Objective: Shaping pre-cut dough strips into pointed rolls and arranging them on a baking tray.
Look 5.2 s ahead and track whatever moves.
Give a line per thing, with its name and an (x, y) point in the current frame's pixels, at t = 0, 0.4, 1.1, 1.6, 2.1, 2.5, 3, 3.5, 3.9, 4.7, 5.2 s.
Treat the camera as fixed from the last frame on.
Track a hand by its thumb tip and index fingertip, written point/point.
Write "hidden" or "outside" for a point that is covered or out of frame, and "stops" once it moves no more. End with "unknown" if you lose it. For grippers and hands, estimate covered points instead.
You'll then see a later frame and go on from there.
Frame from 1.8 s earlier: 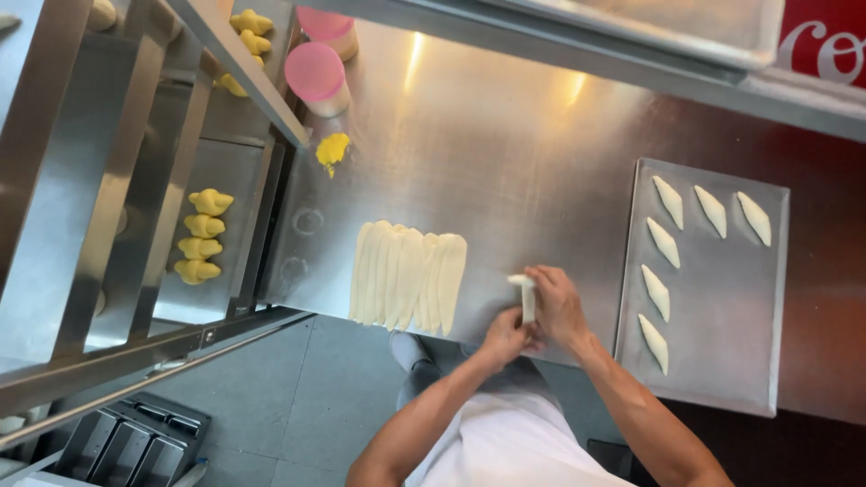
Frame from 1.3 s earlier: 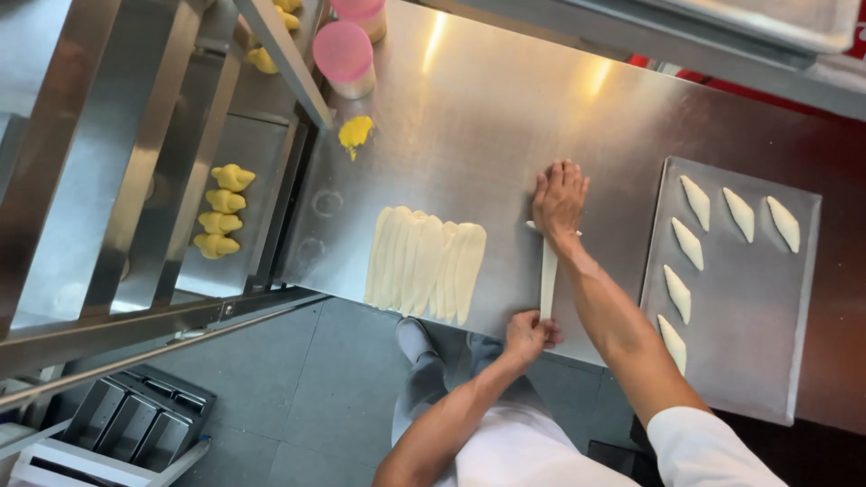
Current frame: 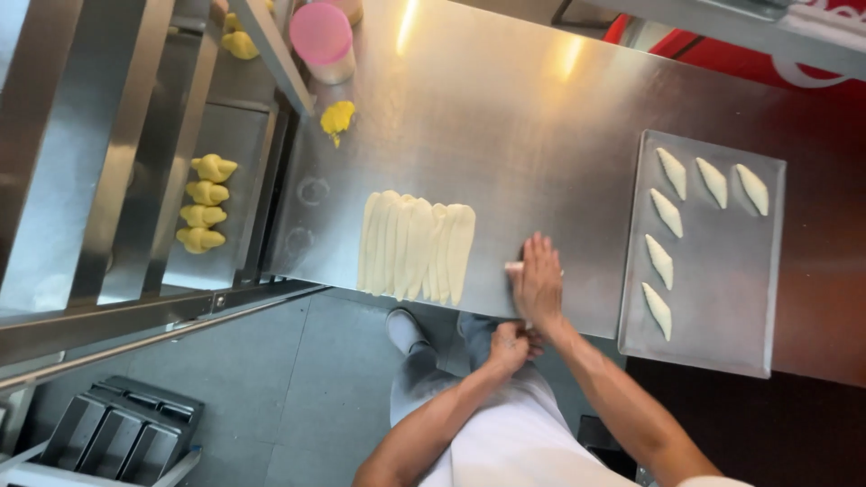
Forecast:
pale dough piece: (518, 271) (537, 253) (518, 269) (549, 237) (547, 218) (528, 249) (524, 279) (524, 257) stops
left hand: (529, 332)/(536, 335) (541, 278)/(539, 277) (533, 316)/(539, 320) (552, 262)/(550, 260) (546, 273)/(545, 269) (543, 292)/(544, 287) (533, 299)/(540, 294) (531, 273)/(531, 271) (533, 284)/(531, 279) (528, 287)/(531, 279) (523, 288)/(527, 286)
right hand: (511, 263)/(527, 239) (547, 263)/(539, 242) (517, 259)/(529, 236) (556, 248)/(556, 234) (552, 164)/(556, 159) (528, 229)/(543, 212) (531, 284)/(534, 264) (540, 266)/(533, 250) (546, 230)/(542, 224) stops

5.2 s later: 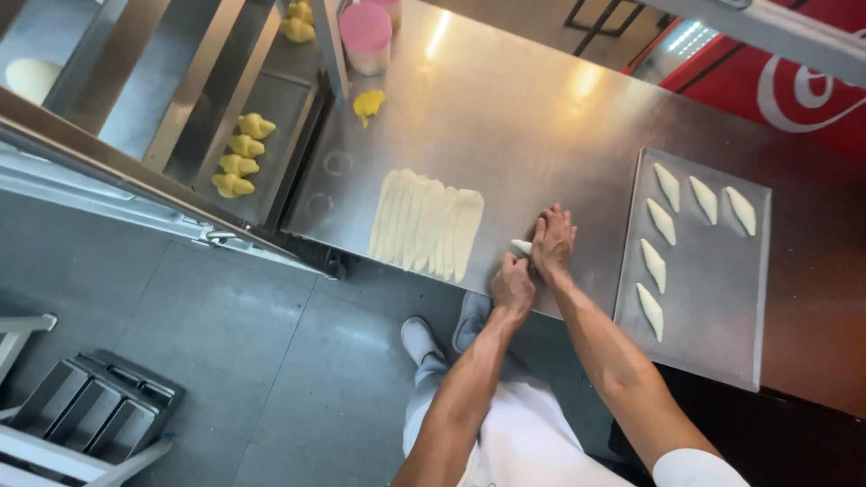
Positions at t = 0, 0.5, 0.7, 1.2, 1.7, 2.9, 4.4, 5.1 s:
pale dough piece: (525, 248) (525, 250) (523, 250) (540, 263) (682, 265) (760, 246) (756, 238) (756, 238)
pale dough piece: (467, 233) (467, 233) (467, 233) (467, 233) (467, 233) (467, 233) (469, 220) (569, 226)
left hand: (523, 270)/(526, 269) (524, 280)/(520, 271) (526, 279)/(516, 273) (545, 284)/(530, 269) (677, 278)/(666, 260) (642, 304)/(630, 296) (481, 222)/(472, 197) (593, 233)/(588, 236)
right hand: (542, 221)/(546, 215) (540, 223)/(544, 217) (534, 226)/(542, 218) (555, 252)/(544, 243) (697, 277)/(698, 265) (749, 257)/(763, 246) (480, 211)/(486, 189) (588, 175)/(587, 170)

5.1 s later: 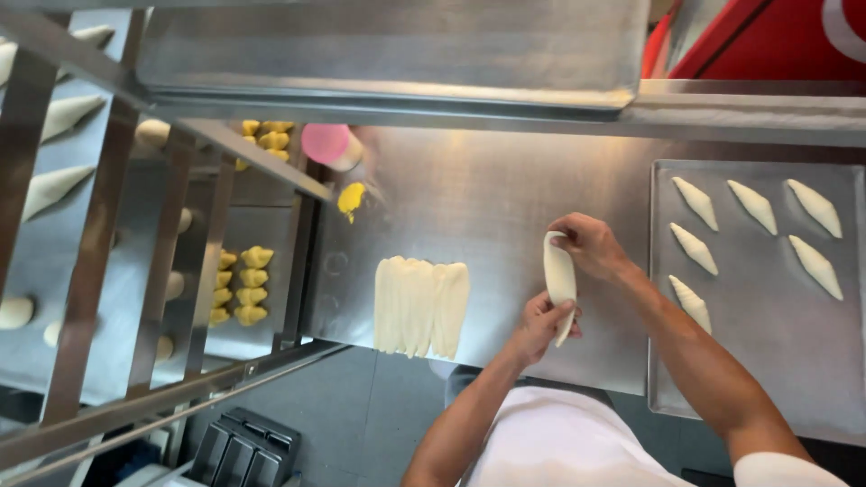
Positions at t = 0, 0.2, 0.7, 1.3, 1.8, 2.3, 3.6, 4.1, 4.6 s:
pale dough piece: (560, 281) (554, 288) (552, 285) (553, 305) (552, 308) (547, 293) (553, 290) (545, 331) (552, 295)
left hand: (571, 302)/(570, 303) (565, 301)/(566, 303) (557, 325)/(560, 326) (559, 338)/(558, 346) (557, 338)/(559, 345) (556, 339)/(558, 347) (556, 342)/(561, 339) (548, 366)/(552, 364) (557, 333)/(560, 331)
right hand: (554, 239)/(551, 233) (552, 224)/(552, 222) (553, 241)/(549, 238) (529, 251)/(538, 232) (529, 234)/(546, 210) (531, 197)/(545, 179) (528, 203)/(545, 187) (550, 313)/(537, 296) (528, 210)/(542, 193)

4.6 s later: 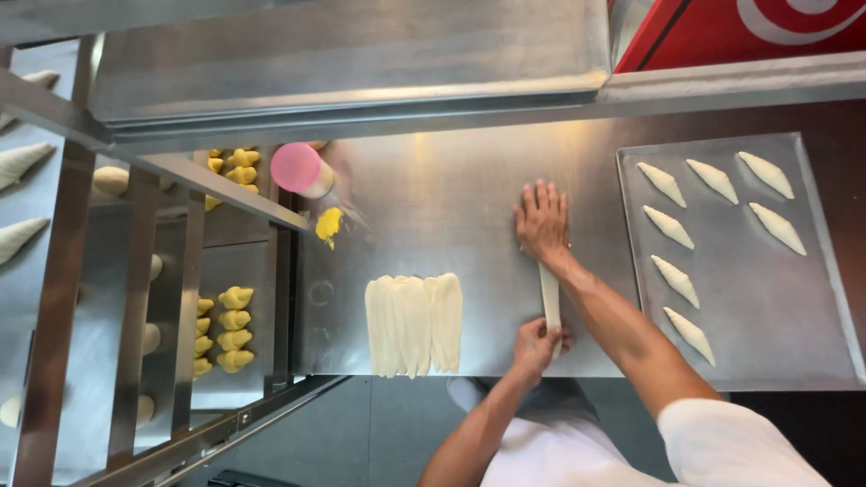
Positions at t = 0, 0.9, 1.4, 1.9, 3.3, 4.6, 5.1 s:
pale dough piece: (549, 291) (539, 278) (538, 313) (540, 275) (541, 283) (530, 279) (528, 288)
left hand: (562, 327)/(565, 325) (557, 313)/(560, 314) (560, 380)/(564, 378) (557, 312)/(559, 314) (552, 330)/(558, 330) (543, 319)/(540, 316) (522, 317)/(513, 309)
right hand: (516, 208)/(526, 190) (526, 243)/(524, 230) (522, 313)/(534, 288) (531, 259)/(533, 244) (516, 225)/(525, 217) (524, 233)/(524, 226) (534, 240)/(535, 239)

